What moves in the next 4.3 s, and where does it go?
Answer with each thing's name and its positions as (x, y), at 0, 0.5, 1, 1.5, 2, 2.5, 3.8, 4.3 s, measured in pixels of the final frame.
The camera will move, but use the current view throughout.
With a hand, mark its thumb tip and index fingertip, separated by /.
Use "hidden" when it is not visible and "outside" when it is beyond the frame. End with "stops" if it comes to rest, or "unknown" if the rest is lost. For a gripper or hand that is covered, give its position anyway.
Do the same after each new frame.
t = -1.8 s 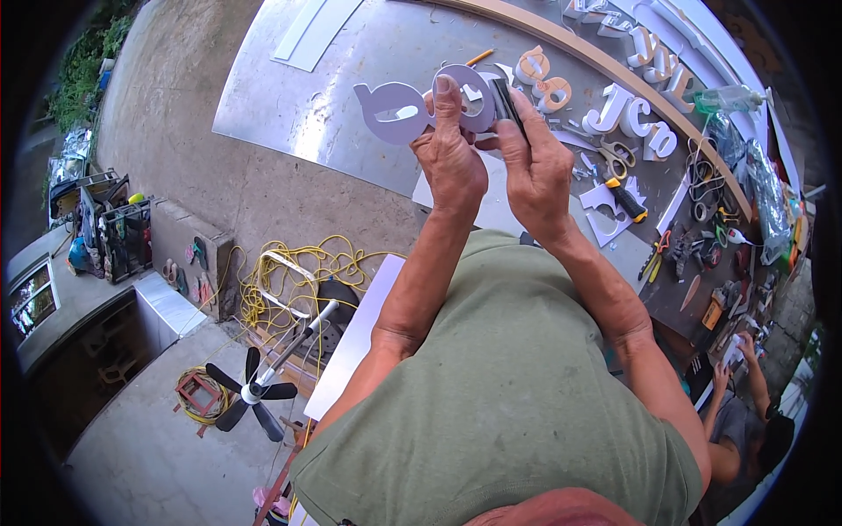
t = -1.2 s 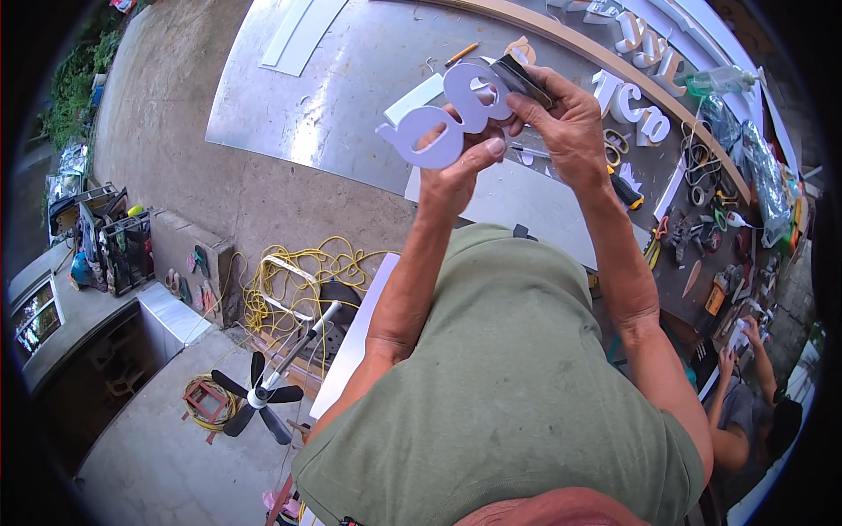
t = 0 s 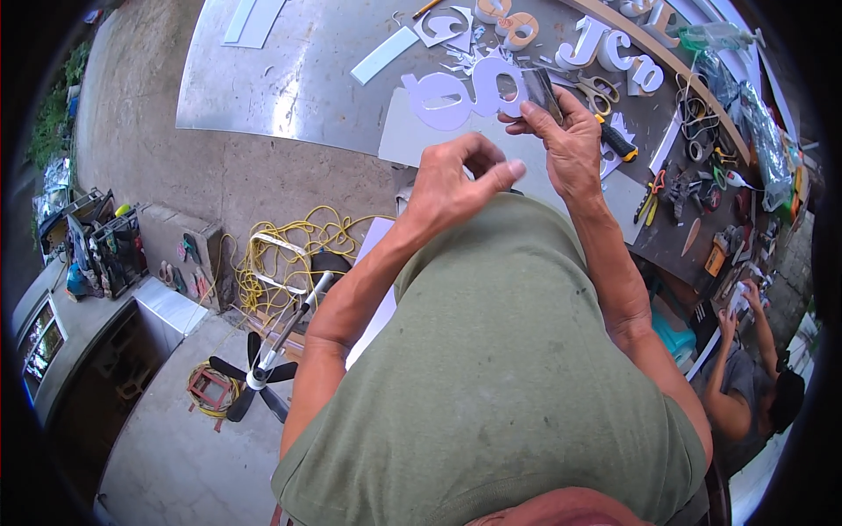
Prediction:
flat white letter g cutout: (471, 96) (444, 74) (461, 61) (469, 47) (482, 29) (481, 30) (472, 36) (465, 36)
folded dark sandpaper: (542, 96) (549, 68) (532, 52) (536, 31) (548, 16) (552, 35) (549, 30) (545, 48)
left hand: (509, 168)/(496, 155) (487, 70)/(481, 63) (506, 65)/(499, 52) (517, 50)/(510, 36) (532, 33)/(526, 21) (533, 32)/(527, 23) (532, 38)/(526, 28) (520, 41)/(517, 29)
right hand: (526, 104)/(520, 87) (539, 76)/(522, 60) (529, 69)/(535, 35) (539, 53)/(546, 19) (548, 37)/(555, 5) (549, 59)/(561, 21) (553, 59)/(562, 13) (549, 64)/(555, 19)

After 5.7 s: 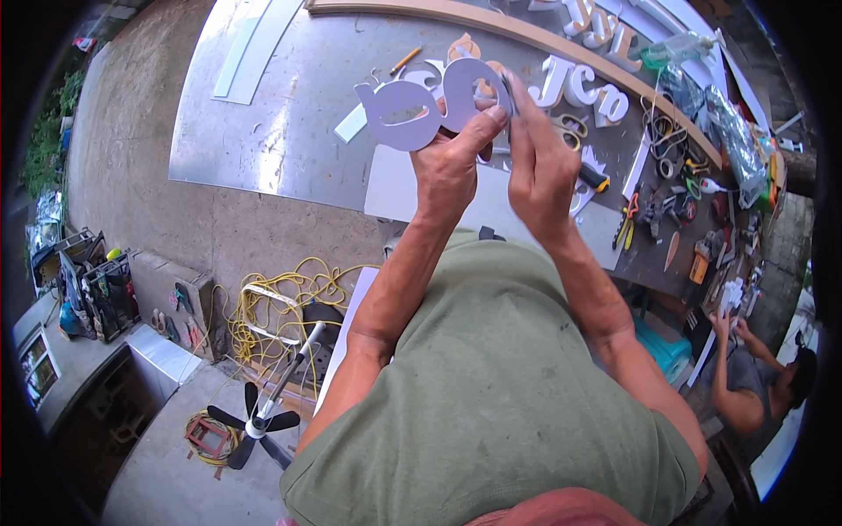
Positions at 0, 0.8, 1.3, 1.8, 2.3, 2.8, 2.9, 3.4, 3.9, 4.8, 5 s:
flat white letter g cutout: (441, 109) (434, 107) (428, 104) (437, 111) (435, 106) (432, 104) (433, 106) (425, 107) (419, 102) (410, 112) (410, 109)
folded dark sandpaper: (508, 93) (496, 91) (520, 118) (507, 97) (507, 111) (500, 117) (498, 87) (495, 97) (485, 117) (551, 128) (542, 120)
left hand: (496, 112)/(491, 101) (484, 105)/(476, 90) (479, 107)/(473, 93) (488, 115)/(482, 102) (488, 105)/(482, 88) (483, 102)/(475, 91) (484, 103)/(476, 92) (475, 100)/(470, 90) (471, 97)/(464, 85) (469, 119)/(458, 102) (469, 111)/(460, 96)
right hand: (519, 126)/(518, 83) (510, 128)/(510, 83) (524, 138)/(524, 97) (513, 121)/(511, 84) (509, 132)/(512, 91) (509, 128)/(515, 88) (506, 117)/(508, 76) (501, 122)/(502, 82) (493, 136)/(497, 95) (562, 141)/(558, 104) (551, 140)/(550, 95)

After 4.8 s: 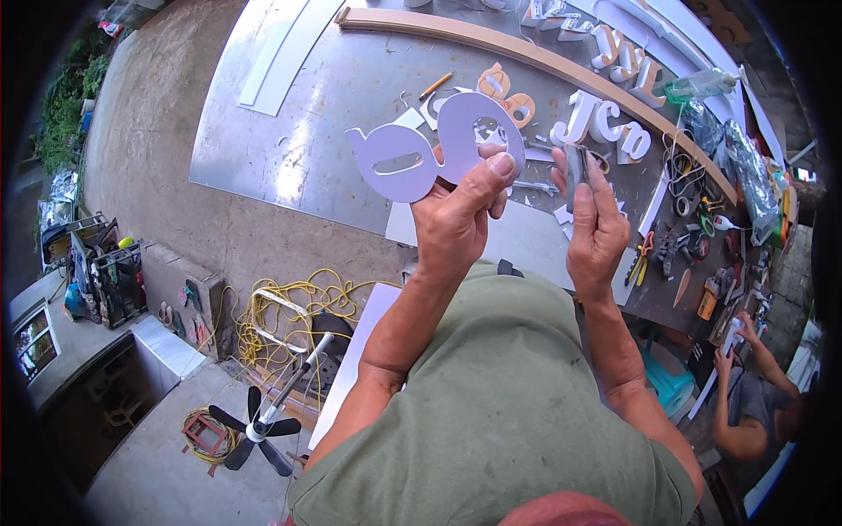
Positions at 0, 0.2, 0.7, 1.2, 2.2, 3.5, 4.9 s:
flat white letter g cutout: (439, 154) (440, 150) (449, 134) (457, 133) (454, 129) (456, 136) (456, 140)
folded dark sandpaper: (575, 172) (568, 167) (550, 142) (530, 128) (524, 139) (544, 147) (518, 119)
left hand: (498, 166)/(487, 147) (498, 157)/(490, 140) (498, 127)/(493, 117) (511, 129)/(505, 122) (506, 132)/(499, 119) (505, 145)/(496, 126) (508, 151)/(500, 134)
right hand: (584, 187)/(583, 148) (575, 188)/(577, 142) (551, 164)/(561, 119) (539, 147)/(543, 106) (528, 157)/(531, 116) (551, 167)/(550, 128) (528, 160)/(531, 112)

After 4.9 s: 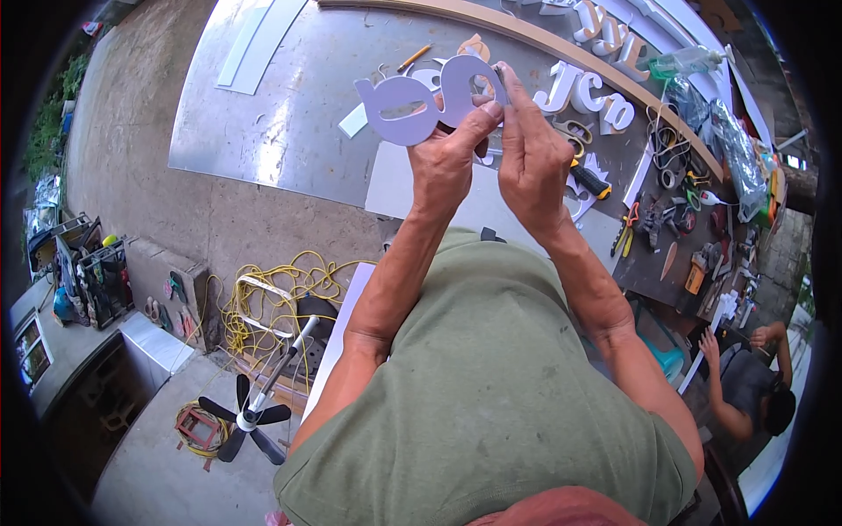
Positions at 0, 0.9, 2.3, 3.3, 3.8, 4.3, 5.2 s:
flat white letter g cutout: (439, 104) (437, 103) (429, 101) (414, 103) (401, 96) (429, 106) (456, 147)
folded dark sandpaper: (501, 83) (508, 96) (499, 114) (477, 69) (485, 123) (507, 92) (518, 132)
left hand: (492, 114)/(484, 98) (488, 111)/(482, 96) (482, 102)/(475, 90) (462, 97)/(459, 88) (443, 87)/(442, 86) (460, 94)/(466, 82) (481, 171)/(467, 139)
right hand: (512, 124)/(515, 76) (513, 120)/(513, 82) (502, 132)/(506, 88) (487, 106)/(490, 62) (494, 143)/(492, 105) (503, 99)/(504, 72) (497, 140)/(498, 119)

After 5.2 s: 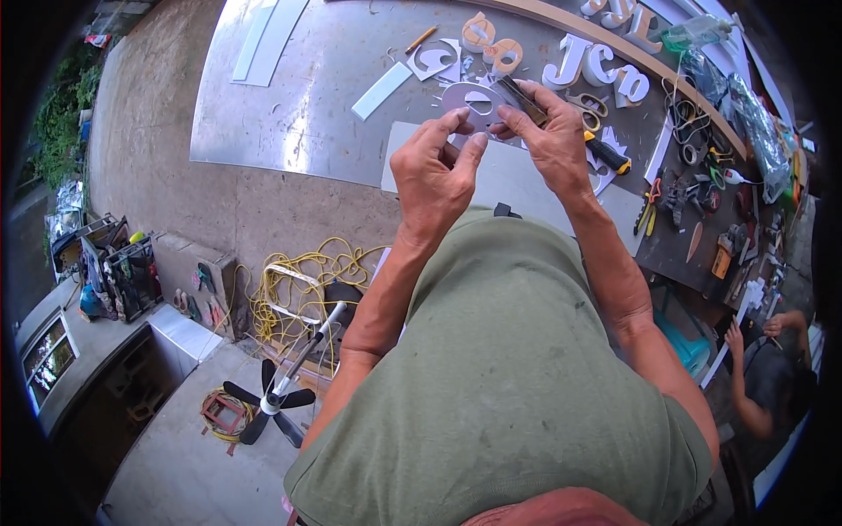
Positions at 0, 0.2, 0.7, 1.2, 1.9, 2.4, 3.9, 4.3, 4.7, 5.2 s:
flat white letter g cutout: (458, 118) (459, 130) (445, 184) (459, 188) (466, 197) (472, 192) (473, 187) (473, 197) (467, 201) (471, 205)
folded dark sandpaper: (521, 100) (520, 103) (493, 139) (503, 150) (501, 152) (502, 141) (493, 122) (491, 134) (491, 142) (495, 149)
left hand: (483, 140)/(467, 109) (453, 109)/(403, 70) (472, 168)/(463, 156) (483, 165)/(480, 158) (495, 166)/(492, 159) (498, 156)/(497, 152) (493, 149)/(492, 145) (490, 153)/(489, 151) (492, 165)/(490, 163) (495, 174)/(496, 165)
right hand: (500, 109)/(500, 89) (502, 110)/(502, 91) (480, 153)/(475, 134) (505, 160)/(500, 138) (510, 174)/(501, 135) (513, 163)/(503, 124) (506, 141)/(491, 104) (510, 151)/(492, 117) (513, 159)/(491, 129) (517, 164)/(498, 135)

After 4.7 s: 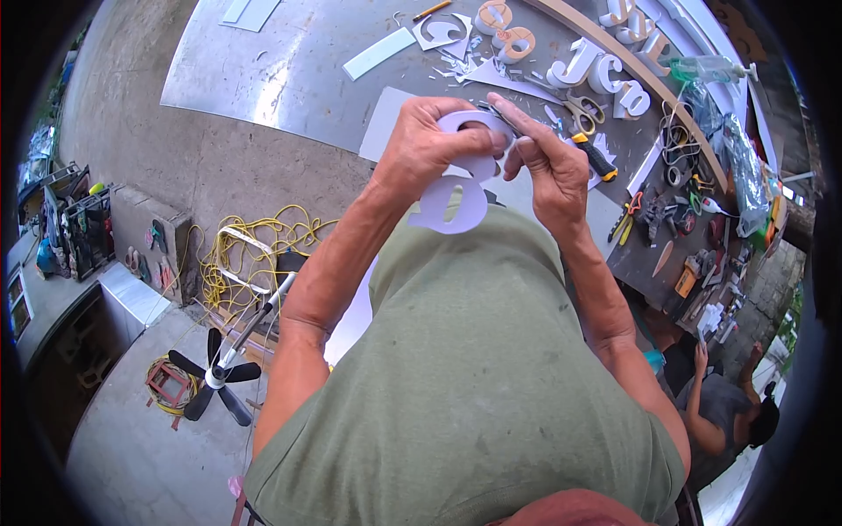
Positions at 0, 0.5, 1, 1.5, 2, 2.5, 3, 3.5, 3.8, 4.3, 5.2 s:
flat white letter g cutout: (463, 175) (466, 180) (456, 172) (466, 171) (466, 160) (471, 148) (484, 146) (484, 127) (492, 130) (486, 125) (482, 119)
folded dark sandpaper: (500, 118) (503, 126) (512, 134) (505, 116) (506, 118) (526, 101) (510, 99) (510, 103) (519, 87) (513, 90) (522, 78)
left hand: (497, 142)/(494, 139) (499, 151)/(499, 143) (494, 142)/(487, 140) (497, 135)/(493, 132) (493, 118)/(489, 119) (489, 105)/(483, 101) (498, 101)/(494, 99) (492, 81)/(488, 84) (504, 81)/(499, 84) (501, 80)/(494, 80) (488, 72)/(484, 71)
right hand: (519, 140)/(504, 104) (523, 146)/(510, 113) (514, 157)/(509, 117) (516, 147)/(508, 106) (515, 139)/(507, 100) (539, 122)/(530, 86) (512, 126)/(512, 85) (515, 120)/(515, 81) (522, 105)/(522, 68) (520, 110)/(519, 74) (533, 100)/(536, 64)

